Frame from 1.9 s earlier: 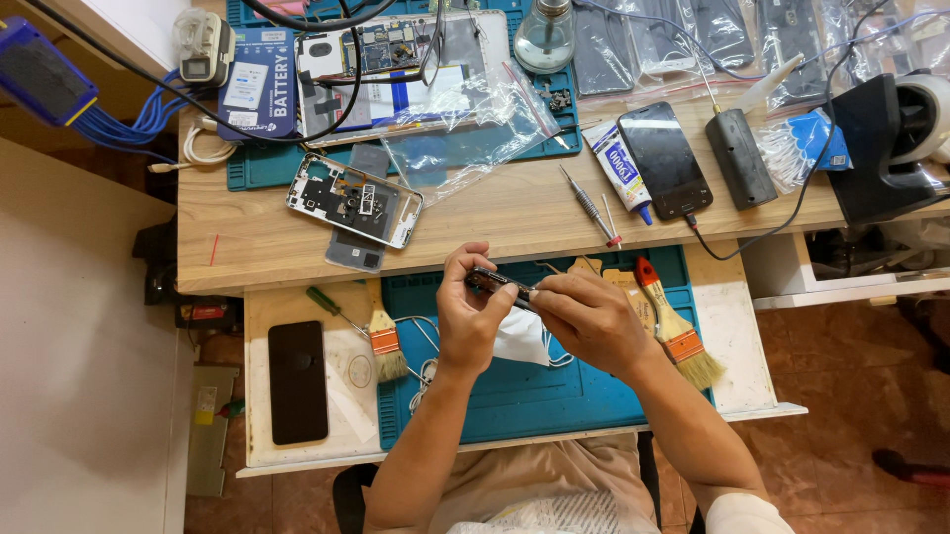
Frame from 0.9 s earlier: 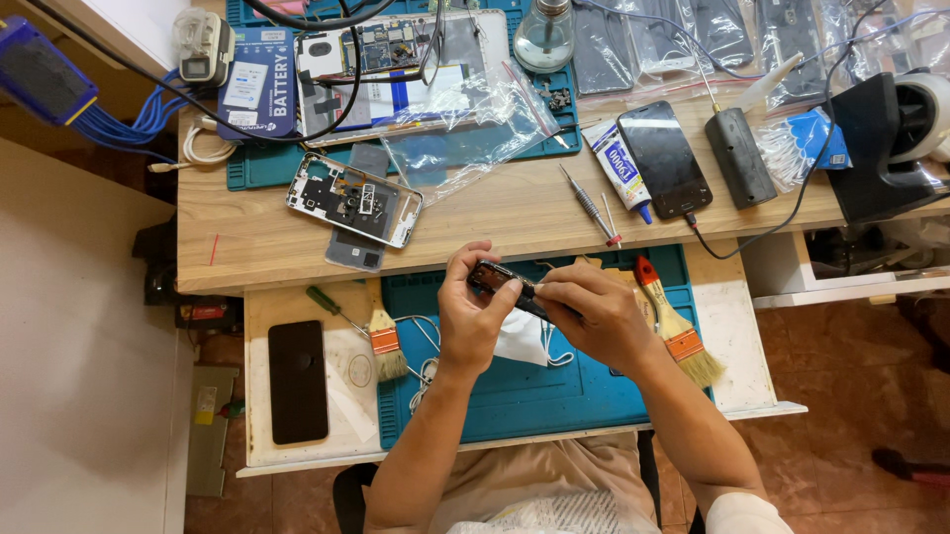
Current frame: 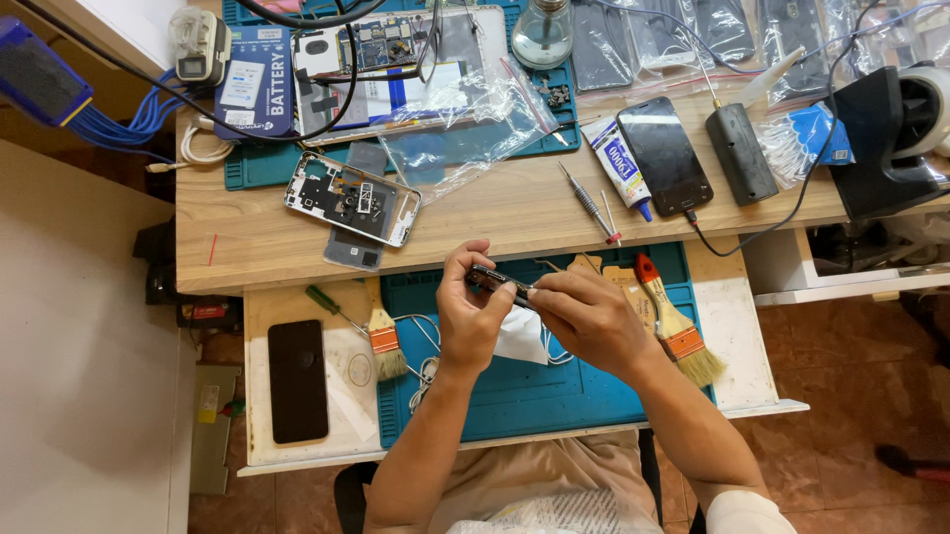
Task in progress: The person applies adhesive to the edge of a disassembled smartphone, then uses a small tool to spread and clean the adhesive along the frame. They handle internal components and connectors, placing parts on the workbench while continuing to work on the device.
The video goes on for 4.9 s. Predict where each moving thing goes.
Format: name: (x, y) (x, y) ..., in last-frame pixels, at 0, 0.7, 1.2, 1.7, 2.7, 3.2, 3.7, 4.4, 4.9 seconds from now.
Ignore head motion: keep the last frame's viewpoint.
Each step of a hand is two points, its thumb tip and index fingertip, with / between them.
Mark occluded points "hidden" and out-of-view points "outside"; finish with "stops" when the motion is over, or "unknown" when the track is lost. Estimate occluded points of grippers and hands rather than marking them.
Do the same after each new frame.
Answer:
left hand: (512, 286)/(492, 271) (510, 282)/(497, 260) (471, 272)/(479, 238) (445, 260)/(457, 284) (523, 275)/(500, 263) (519, 275)/(497, 263) (521, 278)/(499, 264) (528, 287)/(498, 266) (526, 287)/(495, 267)
right hand: (533, 298)/(526, 299) (540, 291)/(533, 290) (543, 290)/(536, 286) (551, 289)/(545, 287) (542, 295)/(533, 294) stops

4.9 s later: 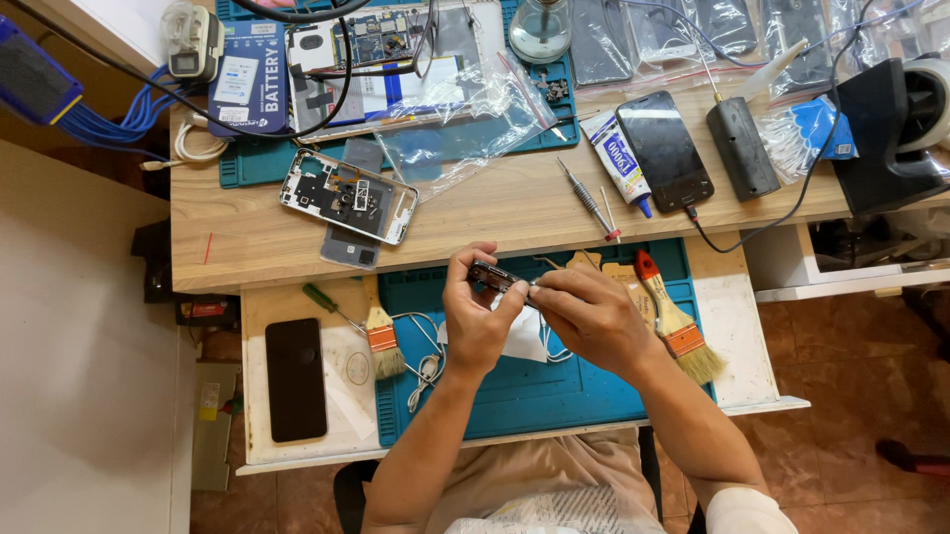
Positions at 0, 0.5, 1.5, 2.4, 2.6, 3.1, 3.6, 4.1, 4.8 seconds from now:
opened black smartphone with exposed battery and copper shield: (524, 292) (525, 295) (525, 299) (521, 298) (521, 298) (525, 300) (533, 313) (536, 311) (526, 301)
left hand: (525, 285)/(493, 265) (524, 287)/(492, 267) (517, 288)/(485, 271) (507, 285)/(473, 268) (507, 285)/(473, 268) (511, 289)/(478, 271) (510, 298)/(481, 276) (515, 296)/(483, 279) (518, 293)/(484, 278)
right hand: (537, 293)/(530, 297) (530, 296)/(529, 291) (528, 311)/(532, 296) (530, 323)/(531, 272) (527, 324)/(530, 275) (542, 333)/(545, 282) (584, 275)/(600, 275) (593, 284)/(576, 316) (538, 308)/(529, 293)

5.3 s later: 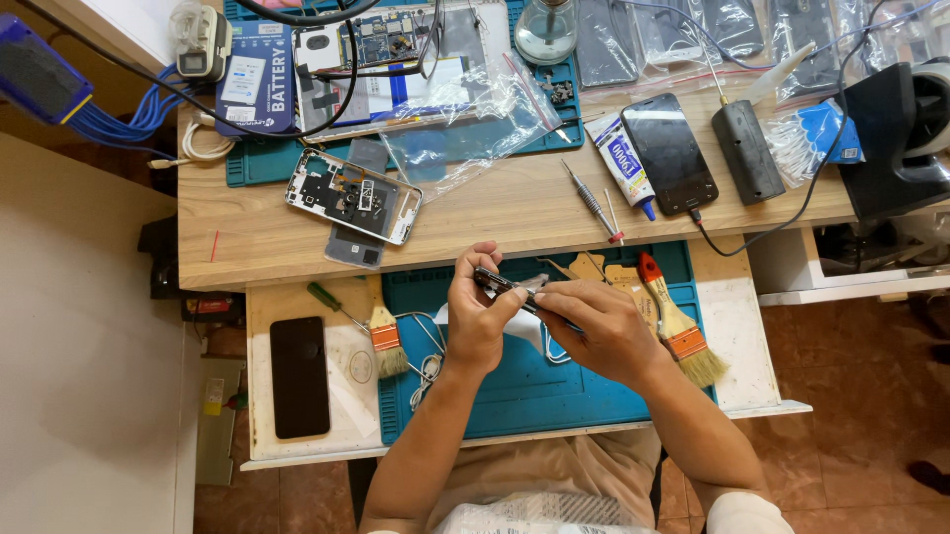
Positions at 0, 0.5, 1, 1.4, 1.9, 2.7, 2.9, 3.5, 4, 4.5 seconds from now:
left hand: (521, 290)/(491, 276) (524, 287)/(493, 273) (525, 288)/(494, 273) (525, 286)/(494, 269) (527, 287)/(499, 268) (518, 282)/(497, 269) (522, 283)/(498, 270) (525, 283)/(501, 269) (527, 283)/(500, 269) (511, 277)/(493, 246)
right hand: (538, 307)/(531, 300) (541, 305)/(534, 298) (540, 307)/(535, 297) (540, 304)/(530, 297) (544, 303)/(535, 296) (546, 306)/(534, 298) (545, 306)/(534, 298) (545, 306)/(534, 298) (546, 305)/(535, 297) (553, 296)/(546, 285)

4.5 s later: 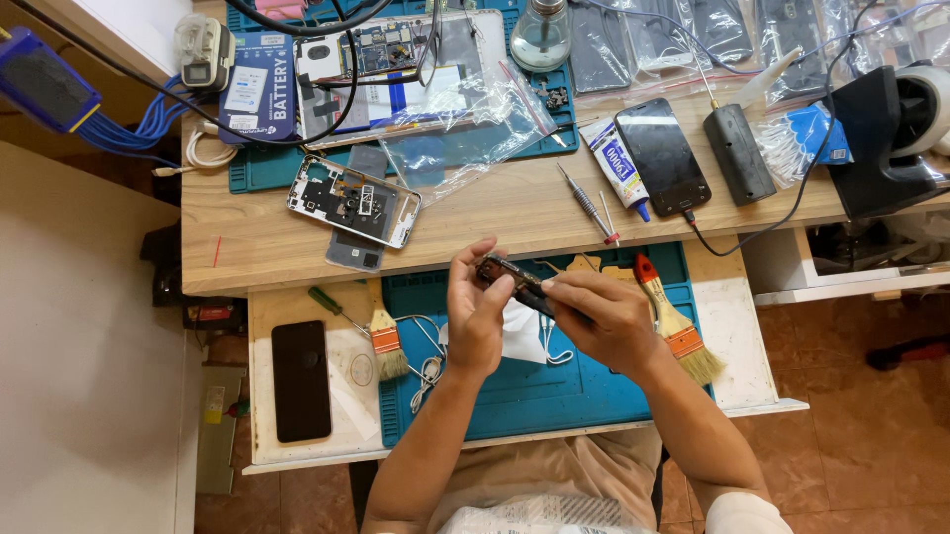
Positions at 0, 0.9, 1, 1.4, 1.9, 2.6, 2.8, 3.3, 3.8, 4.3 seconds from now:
opened black smartphone with exposed battery and copper shield: (530, 292) (531, 289) (532, 289) (534, 311) (532, 333) (530, 289) (529, 288) (526, 286) (527, 288) (518, 295)
left hand: (508, 280)/(491, 250) (526, 287)/(503, 259) (526, 287)/(503, 259) (537, 321)/(503, 276) (537, 348)/(511, 301) (528, 298)/(507, 264) (525, 300)/(501, 255) (521, 306)/(496, 247) (517, 301)/(495, 249) (503, 272)/(499, 258)
right hand: (550, 297)/(543, 287) (559, 290)/(551, 271) (562, 290)/(552, 271) (556, 346)/(555, 312) (568, 374)/(565, 348) (563, 285)/(556, 272) (560, 280)/(557, 266) (553, 276)/(551, 259) (553, 279)/(552, 264) (544, 292)/(538, 274)

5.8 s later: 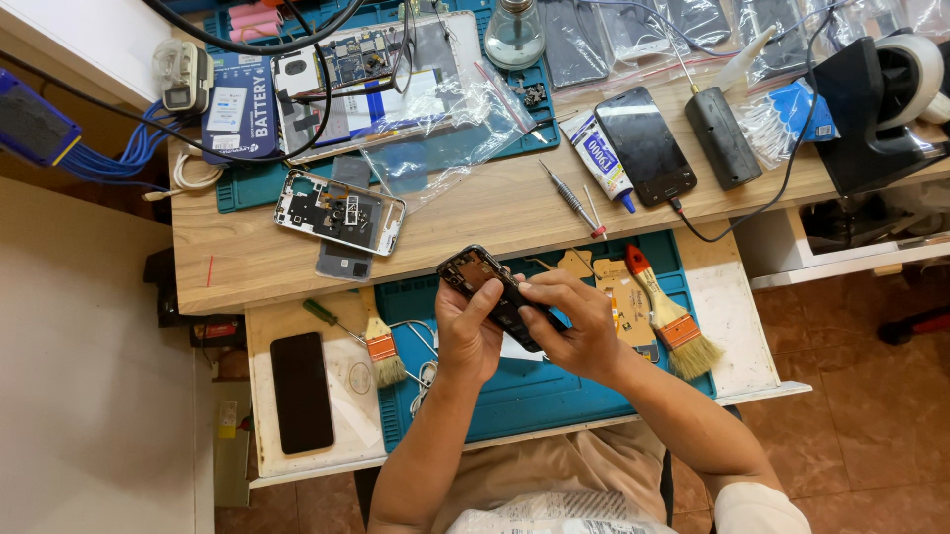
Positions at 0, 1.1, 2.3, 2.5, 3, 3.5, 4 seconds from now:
right hand: (522, 304)/(517, 287) (516, 310)/(510, 291) (515, 317)/(511, 290) (516, 321)/(512, 289) (536, 325)/(514, 282) (535, 321)/(534, 273) (560, 294)/(560, 314)

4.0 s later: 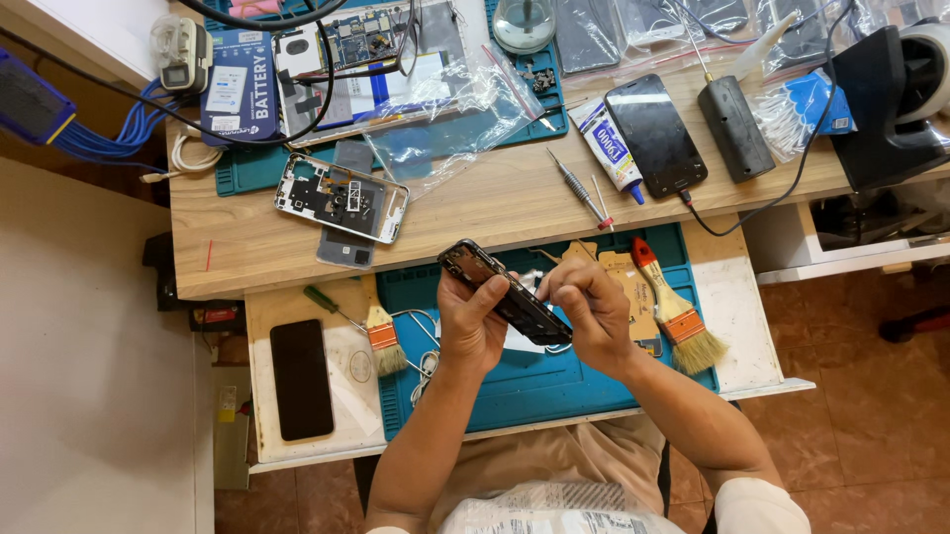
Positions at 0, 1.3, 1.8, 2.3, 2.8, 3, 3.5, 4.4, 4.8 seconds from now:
left hand: (508, 281)/(479, 264) (510, 272)/(486, 252) (496, 268)/(482, 249) (467, 269)/(467, 249) (499, 275)/(483, 257) stops
right hand: (566, 286)/(566, 306) (554, 274)/(551, 244) (567, 273)/(568, 304) (538, 303)/(531, 263) (528, 338)/(521, 273) (523, 339)/(522, 274) (520, 338)/(521, 281) (542, 340)/(523, 270) (526, 341)/(522, 280)

